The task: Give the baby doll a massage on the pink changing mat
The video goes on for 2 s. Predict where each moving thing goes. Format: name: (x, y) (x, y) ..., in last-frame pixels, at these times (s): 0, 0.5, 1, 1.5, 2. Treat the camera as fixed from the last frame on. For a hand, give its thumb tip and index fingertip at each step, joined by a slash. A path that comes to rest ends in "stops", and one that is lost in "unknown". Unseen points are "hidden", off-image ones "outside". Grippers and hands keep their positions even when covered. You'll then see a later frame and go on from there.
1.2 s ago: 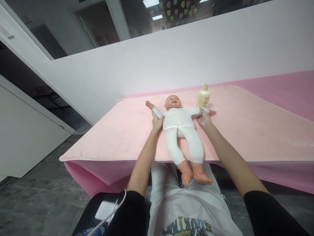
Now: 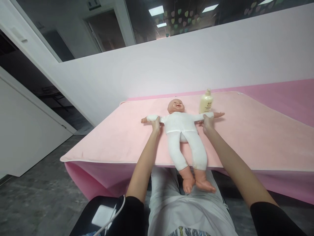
right hand: (203, 115)/(204, 114) (193, 119)/(194, 111) (202, 115)/(203, 114) (199, 115)/(201, 114) (196, 117)/(198, 112)

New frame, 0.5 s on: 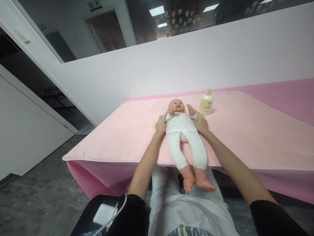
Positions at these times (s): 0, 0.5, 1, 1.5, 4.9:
left hand: (166, 122)/(167, 112) (161, 117)/(151, 115) (164, 119)/(153, 114) (165, 120)/(160, 111) (166, 118)/(162, 111)
right hand: (194, 119)/(194, 111) (203, 115)/(204, 114) (199, 115)/(201, 114) (197, 117)/(198, 112) (195, 118)/(192, 111)

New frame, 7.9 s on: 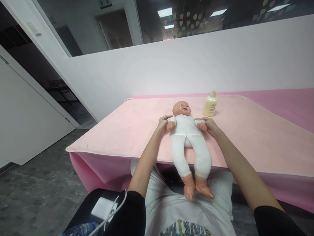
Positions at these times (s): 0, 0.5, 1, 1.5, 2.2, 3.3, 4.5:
right hand: (200, 123)/(197, 120) (196, 118)/(197, 121) (197, 122)/(197, 120) unknown

